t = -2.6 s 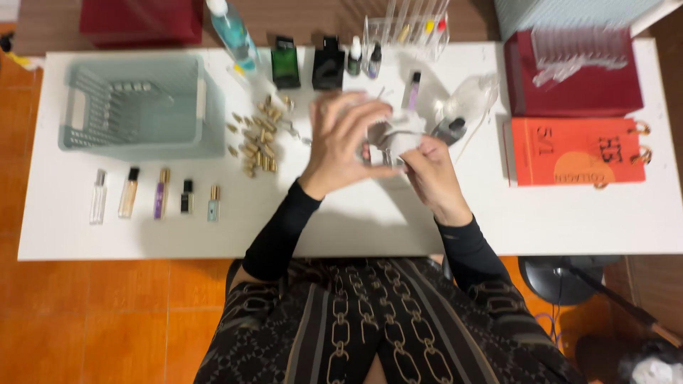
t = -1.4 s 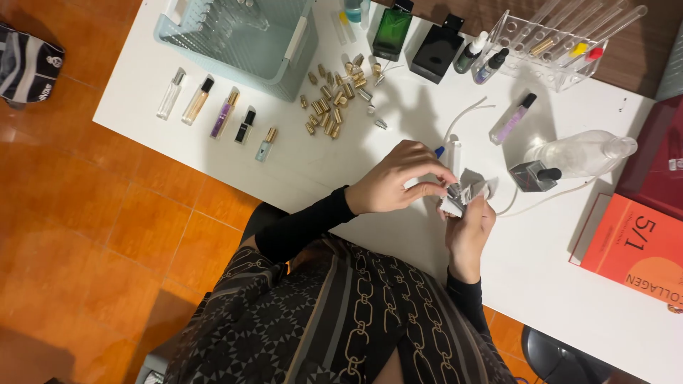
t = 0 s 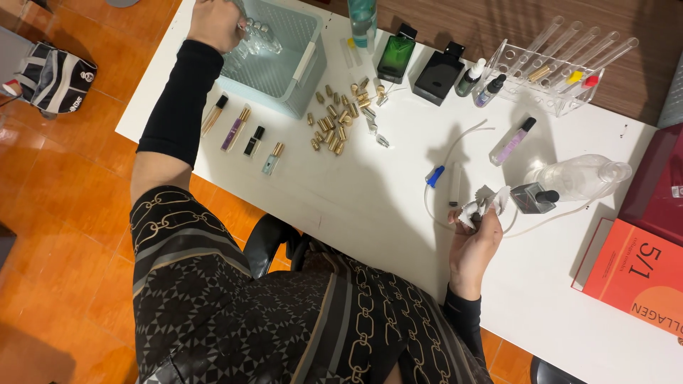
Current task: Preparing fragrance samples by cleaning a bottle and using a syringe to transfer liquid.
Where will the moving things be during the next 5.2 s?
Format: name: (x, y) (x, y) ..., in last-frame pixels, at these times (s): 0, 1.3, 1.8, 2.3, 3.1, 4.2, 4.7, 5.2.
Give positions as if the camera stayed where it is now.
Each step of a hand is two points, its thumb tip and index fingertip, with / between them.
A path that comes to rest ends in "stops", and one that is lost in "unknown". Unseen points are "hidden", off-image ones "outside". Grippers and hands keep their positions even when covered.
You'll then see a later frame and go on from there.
crumpled white wipe: (486, 208) (534, 235) (651, 267) (656, 259) stops
plastic syringe: (455, 185) (455, 185) (455, 185) (464, 194) (504, 211) (473, 198) (468, 201) (468, 202)
clear tube with blue clamp: (434, 176) (434, 176) (434, 176) (434, 185) (416, 218) (411, 216) (405, 218) (411, 214)
left hand: (241, 31)/(240, 29) (263, 50)/(266, 45) (478, 163)/(467, 152) (469, 148)/(473, 138) (452, 170)/(456, 164) (455, 171)/(460, 164) (447, 174)/(452, 167) (441, 166)/(456, 168)
right hand: (493, 205)/(474, 211) (542, 243)/(531, 238) (629, 284)/(648, 280) (460, 216)/(473, 197) (488, 210)/(504, 204) (476, 198)/(480, 185) (469, 200)/(473, 188) (468, 200)/(474, 191)

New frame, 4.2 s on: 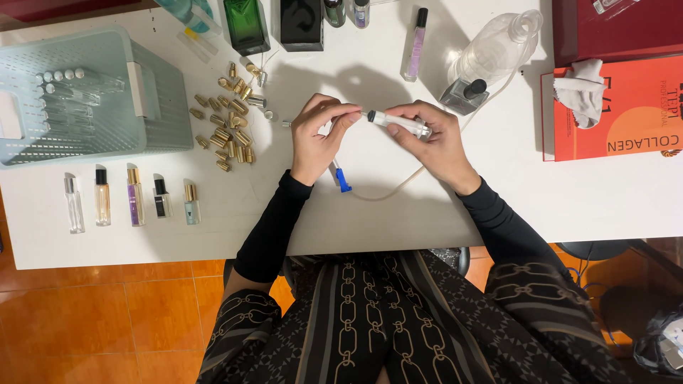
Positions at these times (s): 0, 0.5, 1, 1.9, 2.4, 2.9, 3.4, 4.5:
plastic syringe: (398, 124) (394, 129) (395, 132) (459, 102) (460, 104) (392, 125) (324, 116) (268, 105)
clear tube with blue clamp: (343, 180) (339, 184) (341, 179) (345, 117) (344, 105) (254, 159) (190, 161) (125, 57)
left hand: (357, 114)/(357, 105) (353, 120)/(352, 111) (341, 115)/(353, 113) (345, 102)/(356, 121) (344, 114)/(338, 71) (318, 109)/(385, 89) (226, 115)/(308, 71) (132, 30)/(205, 53)
right hand: (392, 130)/(390, 115) (387, 135)/(386, 121) (387, 136)/(388, 123) (452, 104)/(460, 87) (452, 106)/(461, 88) (390, 138)/(424, 86) (347, 164)/(379, 141) (325, 160)/(354, 161)

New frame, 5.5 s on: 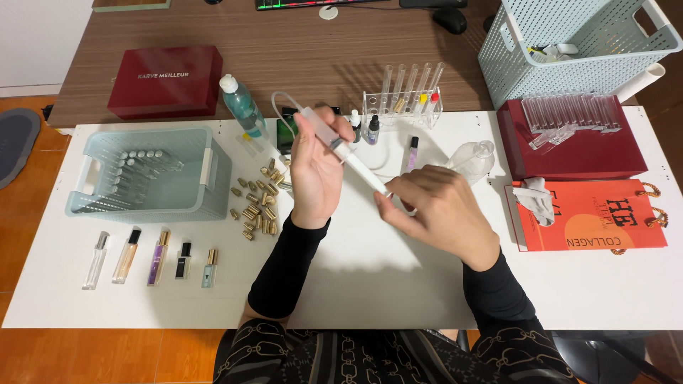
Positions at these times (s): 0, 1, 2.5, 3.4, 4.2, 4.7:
plastic syringe: (341, 149) (527, 150) (513, 158) (492, 176) (428, 109) (468, 173)
clear tube with blue clamp: (290, 126) (383, 234) (389, 262) (370, 259) (408, 233) (383, 266)
left hand: (294, 119)/(331, 120) (397, 197)/(409, 184) (418, 191)/(418, 189) (406, 204)/(403, 197) (391, 179)/(389, 168) (402, 211)/(394, 208)
right hand: (380, 198)/(395, 197) (546, 149)/(516, 136) (523, 164)/(505, 165) (500, 178)/(488, 179) (429, 116)/(417, 120) (474, 179)/(463, 177)

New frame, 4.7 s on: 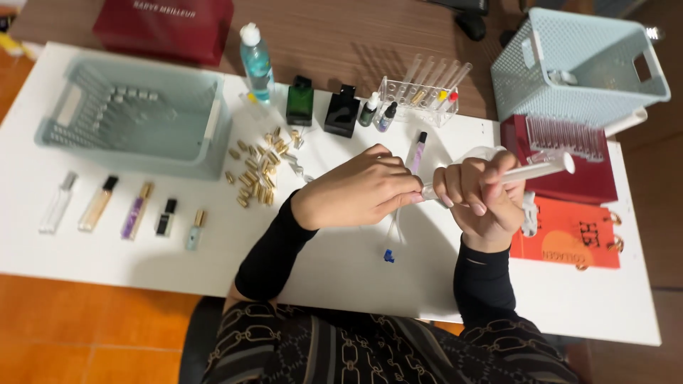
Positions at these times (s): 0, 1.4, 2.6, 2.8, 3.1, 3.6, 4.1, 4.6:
plastic syringe: (496, 177) (500, 178) (448, 206) (405, 201) (392, 204) (404, 199) (411, 213) (411, 203)
clear tube with blue clamp: (388, 255) (376, 247) (377, 225) (384, 191) (380, 187) (379, 171) (374, 175) (387, 175)
left hand: (417, 204)/(406, 199) (416, 185)/(419, 188) (347, 138)/(357, 149) (284, 109)/(300, 115) (260, 118)/(292, 85) (379, 170)/(384, 134) (368, 169)/(373, 153) (377, 170)/(383, 158)
right hand: (501, 184)/(491, 180) (561, 171)/(498, 201) (433, 224)/(429, 190) (375, 221)/(383, 166) (381, 207)/(375, 191) (408, 206)/(387, 184) (413, 214)/(388, 202) (385, 200)/(388, 180)

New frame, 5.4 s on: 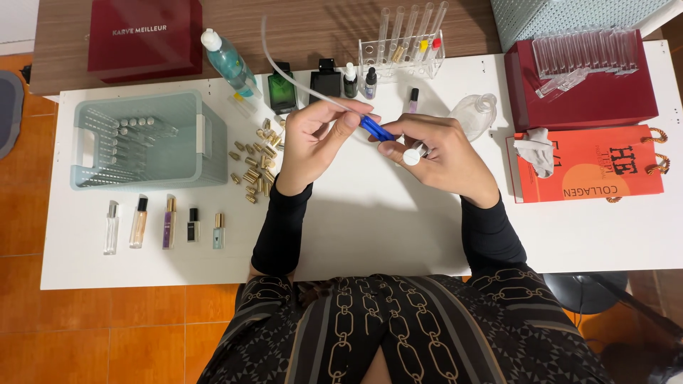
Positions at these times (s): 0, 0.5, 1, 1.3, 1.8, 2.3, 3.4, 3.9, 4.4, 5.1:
plastic syringe: (416, 154) (417, 145) (355, 162) (335, 170) (377, 181) (386, 158) (515, 53) (518, 48) (546, 57) (577, 67)
clear tube with blue clamp: (376, 129) (379, 138) (330, 158) (312, 177) (353, 177) (359, 166) (358, 151) (358, 146) (361, 148) (363, 172)
left hand: (354, 116)/(365, 108) (370, 137)/(374, 125) (323, 154)/(326, 149) (314, 175)/(310, 175) (351, 175)/(352, 170) (352, 164)/(356, 158) (351, 175)/(355, 161) (352, 174)/(357, 161) (356, 174)/(361, 162) (417, 156)/(431, 135)
right hand: (383, 151)/(380, 131) (381, 148)/(391, 142) (343, 168)/(334, 155) (323, 182)/(328, 169) (362, 183)/(356, 177) (367, 169)/(366, 149) (613, 10)/(563, 50) (620, 5)/(571, 42) (592, 49)/(593, 65) (571, 71)/(577, 66)

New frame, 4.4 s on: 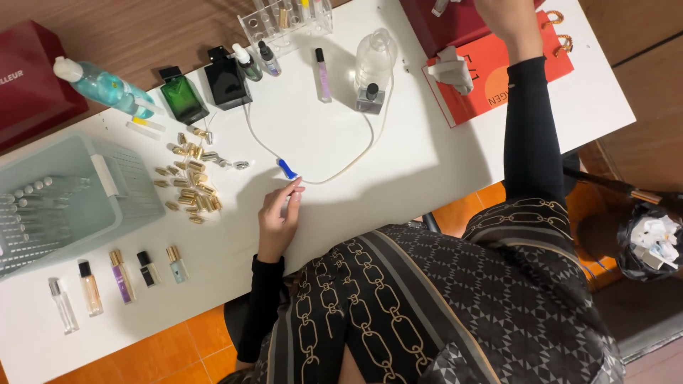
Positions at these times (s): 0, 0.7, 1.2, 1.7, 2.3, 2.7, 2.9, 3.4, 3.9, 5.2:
plastic syringe: (435, 14) (469, 12) (362, 134) (325, 153) (399, 79) (398, 47) (385, 46) (367, 63) (349, 82) (423, 35)
clear tube with blue clamp: (286, 170) (267, 223) stops
clear square glass vial: hidden (456, 26) (225, 166) (188, 177) (226, 174) (246, 161) (263, 160) (258, 166) (227, 192) (270, 173)
left hand: (296, 193)/(297, 178) (339, 164)/(343, 139) (326, 149)/(300, 98) (299, 153)/(270, 100) (307, 148)/(291, 120) (316, 142)/(300, 119) (320, 143)/(304, 118) (321, 144)/(306, 118) (318, 150)/(300, 124) (292, 172)/(282, 159)
right hand: outside/(485, 4) (466, 17)/(470, 11) (359, 122)/(327, 105) (317, 147)/(277, 128) (387, 86)/(373, 68) (470, 1)/(412, 67) outside/(407, 64) outside/(397, 60) (375, 31)/(369, 49) (437, 33)/outside

